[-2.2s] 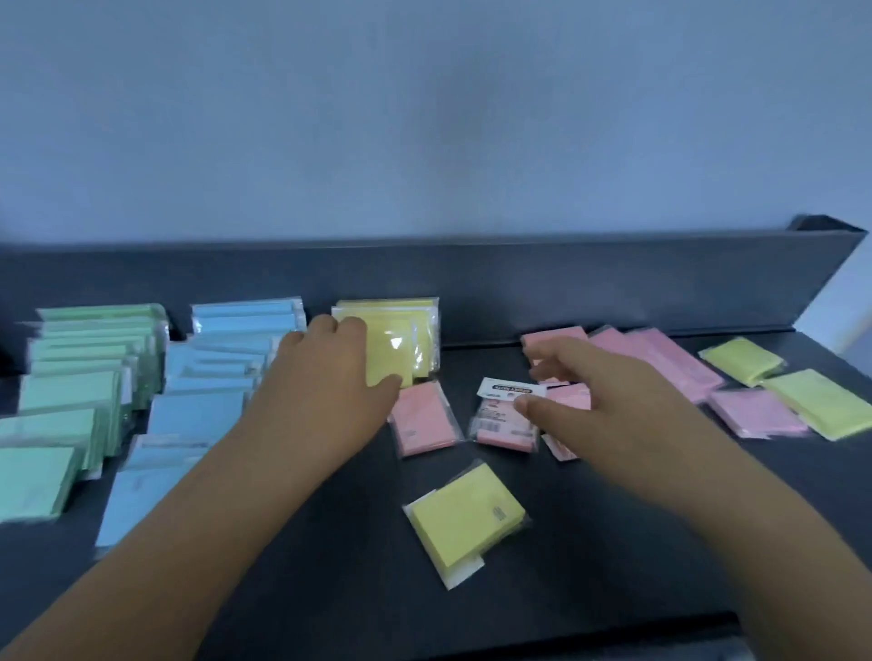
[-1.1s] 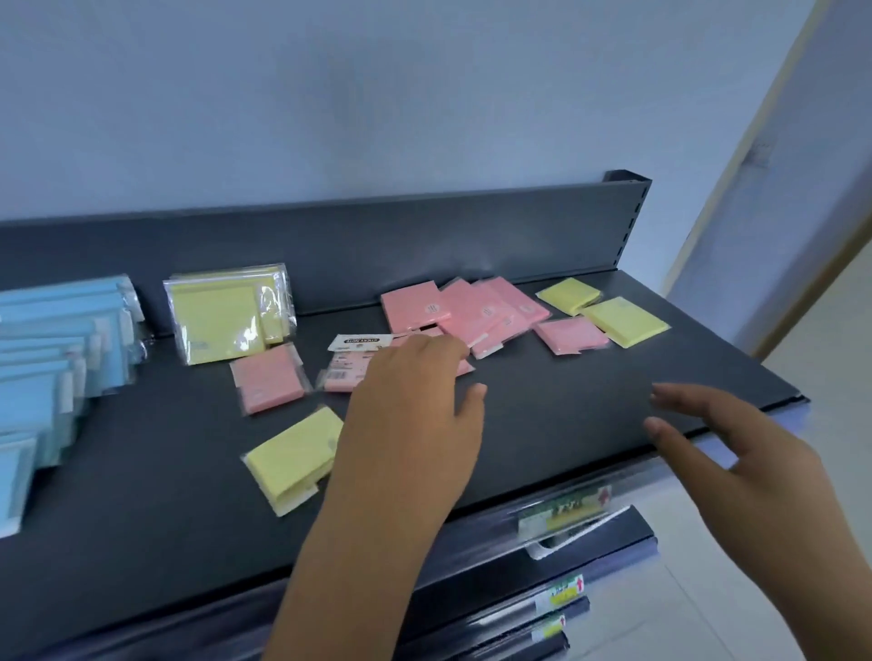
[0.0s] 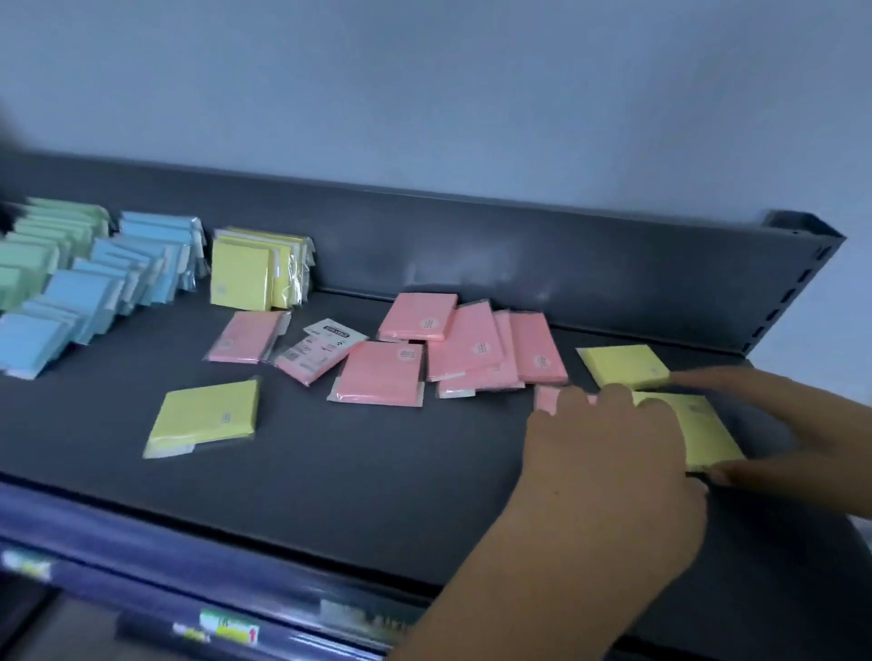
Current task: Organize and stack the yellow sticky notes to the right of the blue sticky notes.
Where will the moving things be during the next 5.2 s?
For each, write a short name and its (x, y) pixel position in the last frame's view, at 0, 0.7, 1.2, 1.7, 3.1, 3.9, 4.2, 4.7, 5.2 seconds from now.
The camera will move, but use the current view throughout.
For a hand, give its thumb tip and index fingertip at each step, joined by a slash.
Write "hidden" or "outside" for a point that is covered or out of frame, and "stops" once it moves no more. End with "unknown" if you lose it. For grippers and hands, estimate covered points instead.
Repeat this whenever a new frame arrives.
square yellow sticky note pack: (698, 429) (700, 423) hidden hidden (222, 284) (205, 258) (211, 233) (220, 282) (229, 291)
left hand: (699, 466)/(653, 433) (688, 434)/(632, 415) unknown
right hand: (735, 511)/(689, 409) (745, 486)/(674, 366) unknown

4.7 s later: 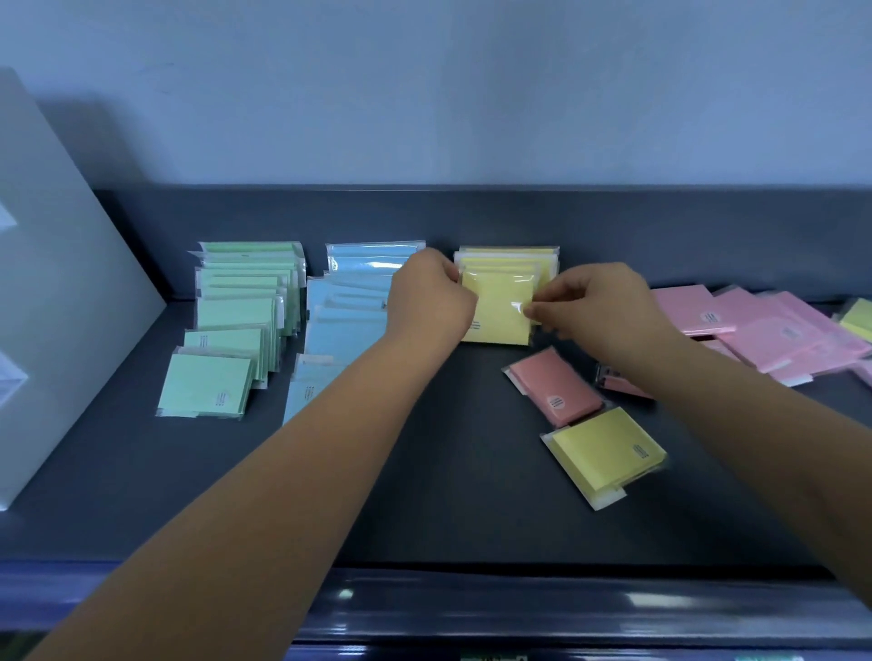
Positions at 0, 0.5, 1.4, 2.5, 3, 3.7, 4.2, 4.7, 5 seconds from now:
small yellow sticky note pack: (858, 319) (858, 319) (858, 319) outside outside (699, 275) (539, 278) (502, 313) (497, 324)
left hand: (455, 301)/(460, 286) (505, 273)/(460, 267) (826, 364)/(712, 353) outside/(856, 333) outside (703, 313)/(702, 242) (521, 290)/(502, 230) (505, 322)/(484, 301) (512, 335)/(481, 308)
right hand: (528, 307)/(534, 307) (533, 288)/(554, 261) outside outside outside (739, 270)/(747, 254) (577, 283)/(587, 266) (535, 313)/(529, 301) (534, 322)/(534, 295)

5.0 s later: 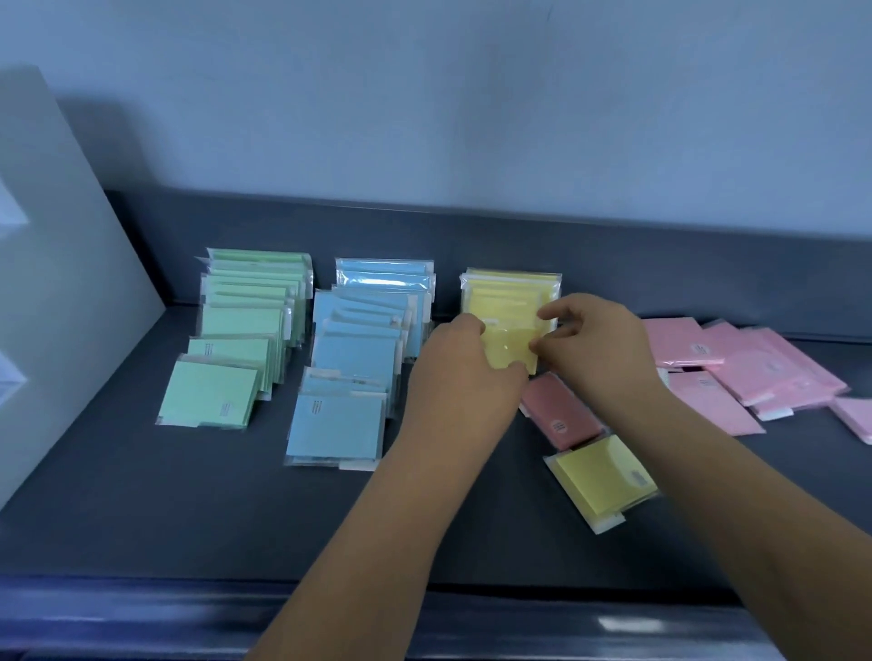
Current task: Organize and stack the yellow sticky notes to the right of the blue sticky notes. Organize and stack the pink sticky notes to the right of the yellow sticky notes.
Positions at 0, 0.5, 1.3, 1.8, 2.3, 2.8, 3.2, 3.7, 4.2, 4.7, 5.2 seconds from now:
small yellow sticky note pack: (604, 478) (604, 478) (597, 453) (525, 375) (518, 373) (509, 378) (510, 362) (499, 361) (506, 367) (502, 356) (508, 358)
left hand: (520, 360)/(490, 331) (562, 395)/(542, 337) (600, 490)/(605, 419) (502, 374)/(499, 329) (485, 360)/(496, 331) (477, 364)/(480, 340) (473, 351)/(480, 327) (467, 341)/(467, 316) (474, 366)/(479, 325) (463, 364)/(476, 324) (487, 342)/(475, 304)
right hand: (538, 346)/(538, 320) (604, 344)/(602, 330) (637, 467)/(635, 429) (561, 391)/(561, 364) (553, 378)/(548, 376) (554, 374)/(548, 377) (551, 359)/(542, 340) (545, 356)/(540, 333) (539, 365)/(541, 329) (540, 368)/(533, 325) (539, 339)/(552, 310)

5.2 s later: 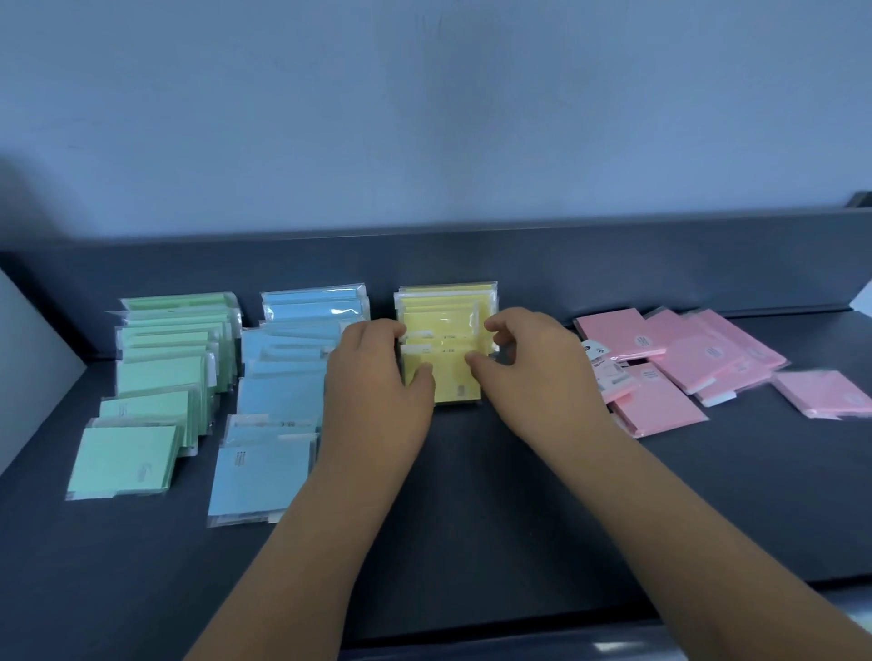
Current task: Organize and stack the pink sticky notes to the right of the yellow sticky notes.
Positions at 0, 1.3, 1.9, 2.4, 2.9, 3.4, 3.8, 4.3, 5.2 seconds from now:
large pink sticky note pack: (743, 341) (743, 341) (756, 320) (827, 287) (784, 327) (623, 281) (543, 292) (569, 307) (578, 303)
left hand: (420, 364)/(404, 326) (823, 369)/(779, 340) (796, 346)/(764, 347) (850, 286)/(794, 256) (794, 302)/(794, 242) (594, 268)/(623, 254) (519, 266)/(542, 262) (528, 271)/(551, 273) (536, 279)/(546, 281)
right hand: (473, 353)/(485, 322) outside (795, 332)/(782, 328) outside (836, 283)/(821, 258) (670, 291)/(675, 288) (587, 288)/(587, 281) (604, 298)/(610, 298) (616, 287)/(621, 309)

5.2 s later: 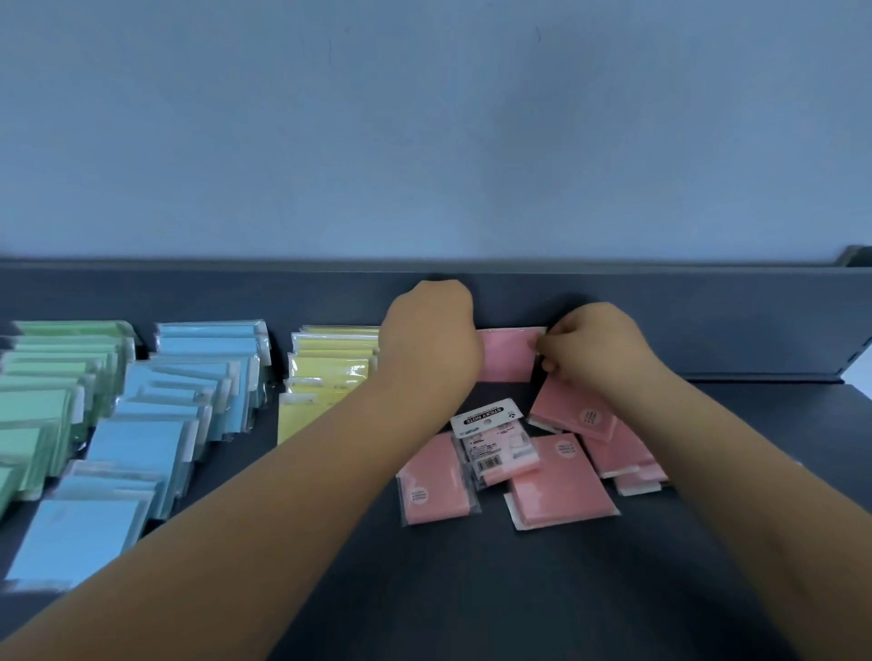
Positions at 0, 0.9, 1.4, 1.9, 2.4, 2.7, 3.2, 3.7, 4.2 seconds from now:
left hand: (448, 327)/(448, 333) (443, 323)/(445, 329) (442, 332)/(444, 340) (445, 319)/(448, 329) (454, 323)/(451, 326) (488, 323)/(475, 320) (598, 395)/(575, 377) (720, 464)/(682, 427) (715, 440)/(678, 416)
right hand: (543, 341)/(547, 365) (541, 340)/(540, 366) (532, 344)/(548, 371) (539, 327)/(554, 354) (542, 328)/(566, 359) (614, 354)/(615, 363) (772, 439)/(763, 416) (814, 451)/(799, 449) (717, 430)/(750, 434)

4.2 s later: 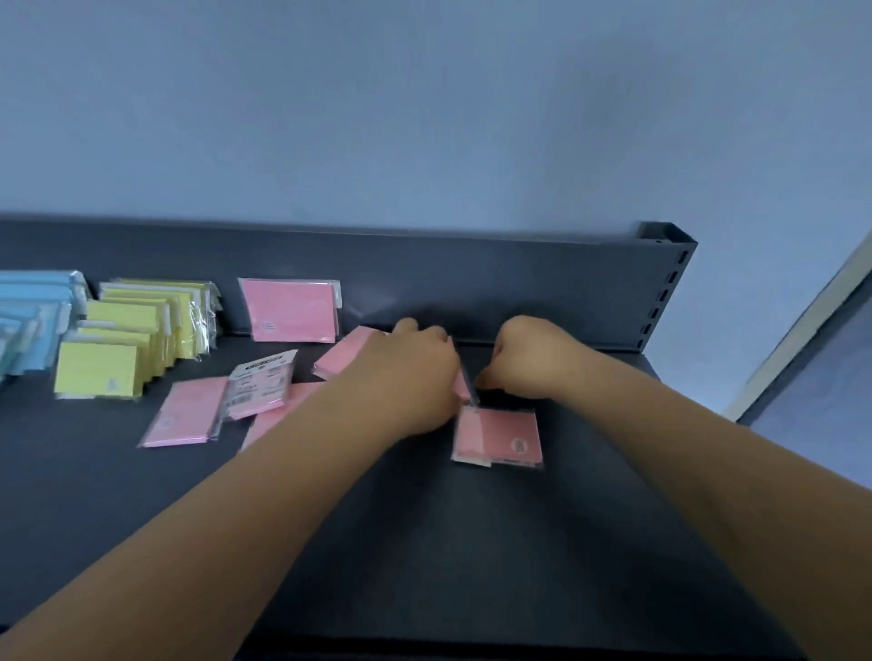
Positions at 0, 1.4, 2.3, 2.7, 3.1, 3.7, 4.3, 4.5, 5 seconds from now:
large pink sticky note pack: (462, 382) (566, 380) (427, 353) (368, 333) (291, 314) (274, 309) stops
left hand: (456, 387)/(444, 369) (548, 412)/(539, 361) (372, 341)/(376, 342) (323, 322)/(328, 318) (257, 305)/(247, 310) (229, 297)/(236, 303) (226, 294)/(230, 303) (221, 291)/(221, 297) (251, 275)/(245, 268)
right hand: (482, 383)/(506, 387) (586, 354)/(580, 337) (500, 354)/(472, 284) (425, 345)/(398, 313) (346, 291)/(341, 300) (321, 288)/(324, 296) (332, 298)/(332, 306) (328, 299)/(341, 306) (372, 310)/(390, 301)

